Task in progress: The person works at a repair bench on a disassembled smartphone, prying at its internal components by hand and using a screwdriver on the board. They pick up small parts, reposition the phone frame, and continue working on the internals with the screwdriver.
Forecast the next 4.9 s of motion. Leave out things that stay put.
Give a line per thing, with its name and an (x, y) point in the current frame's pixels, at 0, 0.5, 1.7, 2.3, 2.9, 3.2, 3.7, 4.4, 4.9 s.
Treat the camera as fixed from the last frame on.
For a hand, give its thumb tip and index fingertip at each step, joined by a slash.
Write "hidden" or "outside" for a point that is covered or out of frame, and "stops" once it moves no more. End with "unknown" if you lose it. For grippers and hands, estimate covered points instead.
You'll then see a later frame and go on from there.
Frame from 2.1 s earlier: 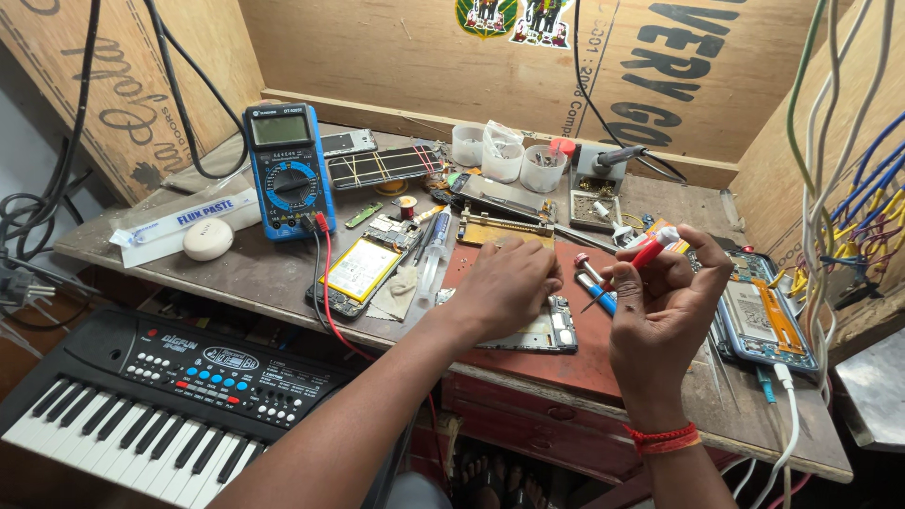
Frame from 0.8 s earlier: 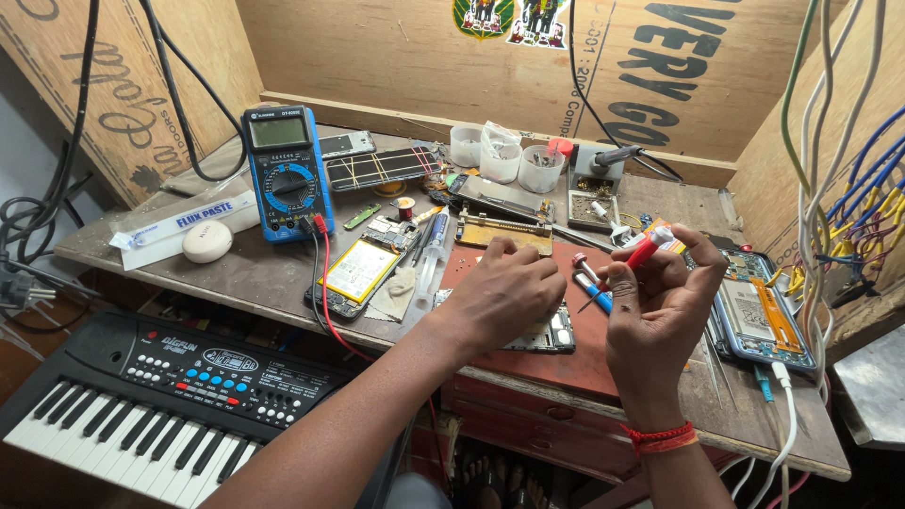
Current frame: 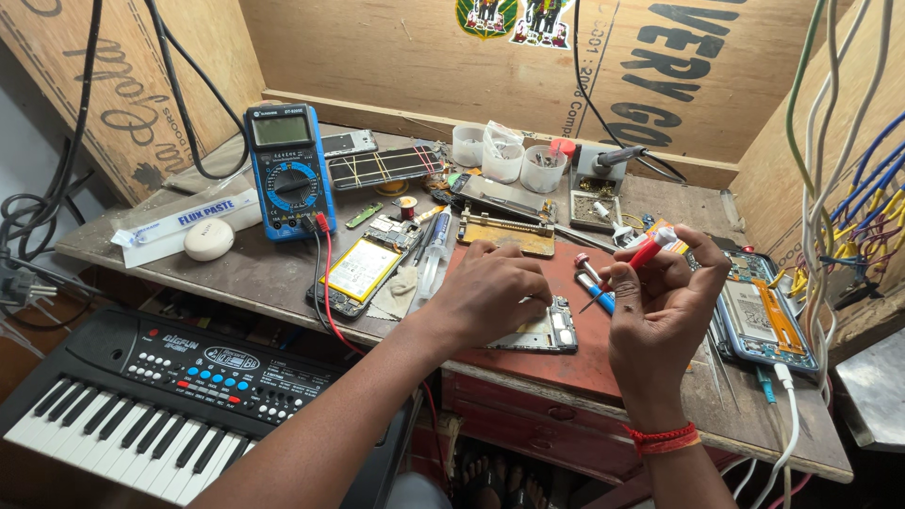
red-handled precision screwdriver: (639, 259) (637, 258) (639, 258) (638, 257) (620, 259) (605, 261) (603, 264) (582, 263) (585, 258)
left hand: (542, 309)/(542, 305) (536, 315)/(532, 315) (553, 305)/(550, 300) (552, 307)/(549, 299) (552, 302)/(554, 294) (551, 305)/(553, 296) (552, 306)/(553, 297) (543, 294)/(550, 281) (544, 292)/(549, 278)
right hand: (616, 264)/(672, 231) (613, 264)/(670, 231) (613, 263)/(671, 229) (613, 263)/(668, 230) (606, 268)/(649, 229) (584, 270)/(629, 234) (581, 271)/(625, 236) (575, 275)/(594, 237) (570, 268)/(595, 226)

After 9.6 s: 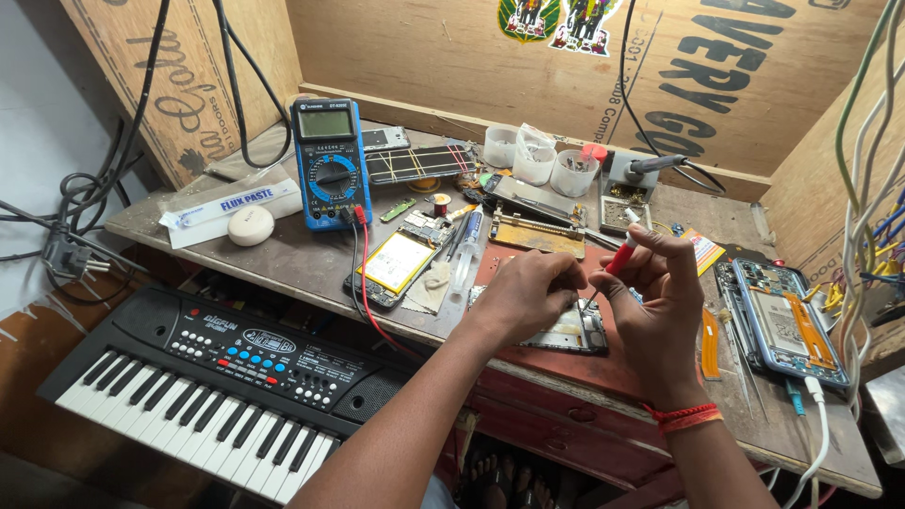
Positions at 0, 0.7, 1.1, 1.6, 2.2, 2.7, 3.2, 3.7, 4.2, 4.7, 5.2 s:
red-handled precision screwdriver: (617, 263) (614, 262) (613, 260) (645, 253) stops
disassembled smartphone frame: (552, 331) (551, 332) (551, 330) (533, 320) stops
left hand: (573, 292)/(580, 283) (576, 293)/(582, 282) (576, 291)/(583, 281) (546, 221)/(547, 218) (487, 269)/(485, 268) (492, 263)/(488, 264) (494, 253)/(491, 261) (493, 251)/(489, 259) (491, 248)/(489, 246) (490, 247)/(492, 248) (493, 251)/(491, 255)
right hand: (591, 277)/(631, 232) (595, 277)/(627, 232) (593, 273)/(626, 229) (627, 262)/(676, 218) (622, 259)/(674, 217) stops

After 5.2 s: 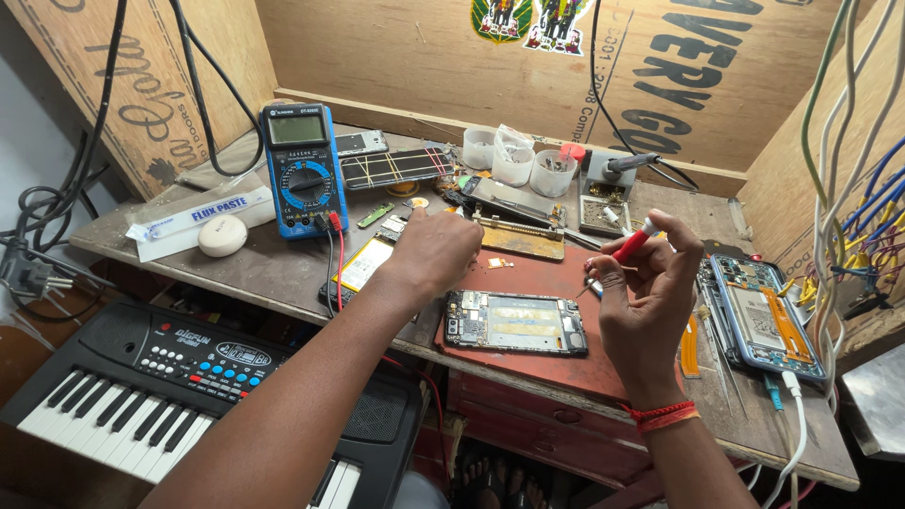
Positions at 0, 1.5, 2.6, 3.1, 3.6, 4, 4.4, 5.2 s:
disassembled smartphone frame: (515, 322) (515, 322) (533, 342) (535, 342) (536, 342) (537, 344) (540, 342) (528, 338)
left hand: (474, 254)/(472, 258) (472, 250)/(472, 254) (563, 310)/(559, 303) (562, 314)/(557, 307) (564, 316)/(564, 309) (566, 316)/(565, 311) (567, 315)/(563, 307) (566, 308)/(562, 305)

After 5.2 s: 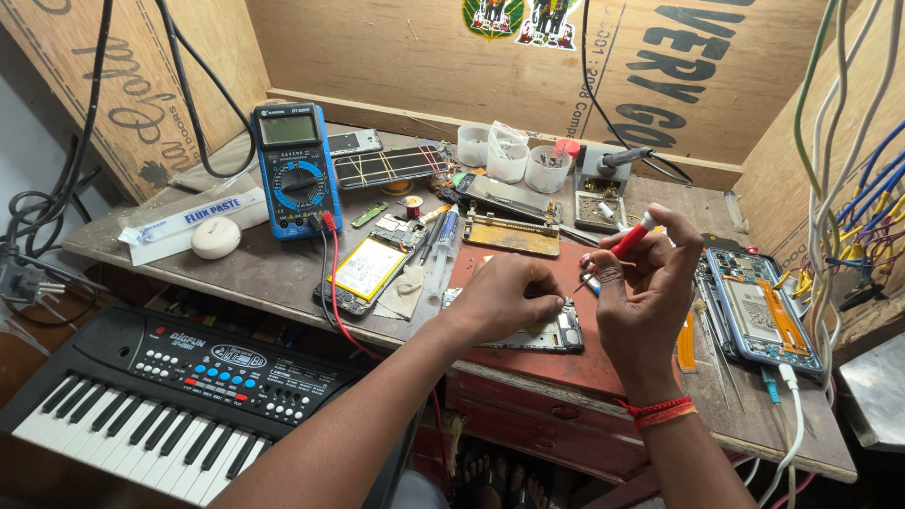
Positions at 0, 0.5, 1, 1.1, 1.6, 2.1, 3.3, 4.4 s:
red-handled precision screwdriver: (624, 246) (625, 246) (602, 254) (602, 254) (599, 253) (583, 259) (590, 262) (581, 262)
left hand: (562, 304)/(558, 301) (564, 304)/(557, 300) (555, 288)/(554, 284) stops
right hand: (602, 254)/(649, 209) (605, 255)/(650, 210) (580, 265)/(619, 217) (579, 266)/(617, 218) (579, 266)/(614, 219) (575, 273)/(591, 226) (568, 277)/(600, 224) (567, 280)/(590, 231)

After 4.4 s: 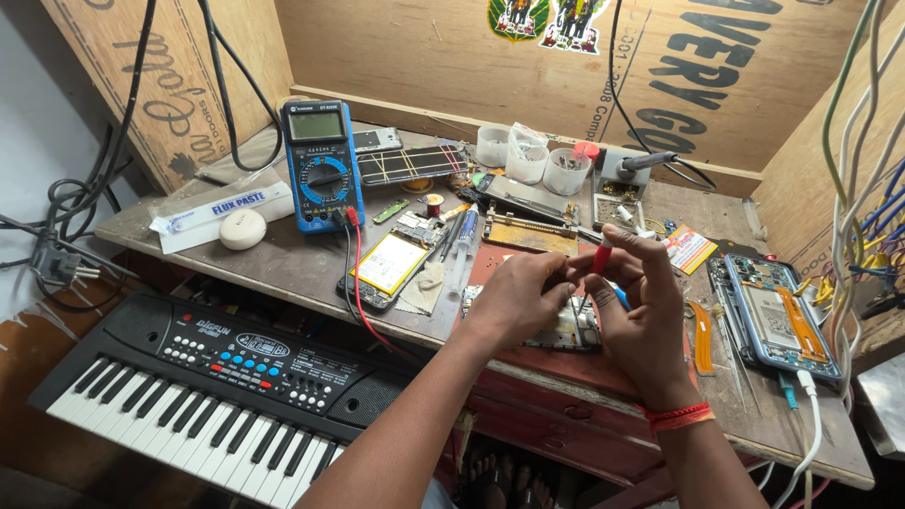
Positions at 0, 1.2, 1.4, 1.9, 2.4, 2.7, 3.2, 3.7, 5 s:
red-handled precision screwdriver: (600, 263) (619, 260) (622, 260) (608, 258) (644, 250) stops
disassembled smartphone frame: (546, 332) (546, 331) (546, 330) (543, 330) (531, 319) stops
left hand: (573, 286)/(570, 281) (571, 286)/(571, 283) (573, 286)/(571, 283) (575, 281)/(576, 277) (489, 207)/(487, 206) (487, 246)/(484, 246) (490, 252)/(486, 255) (495, 252)/(489, 253) (544, 278)/(535, 279)
right hand: (585, 280)/(610, 232) (623, 268)/(637, 231) (628, 272)/(641, 234) (607, 264)/(627, 225) (625, 250)/(674, 222) stops

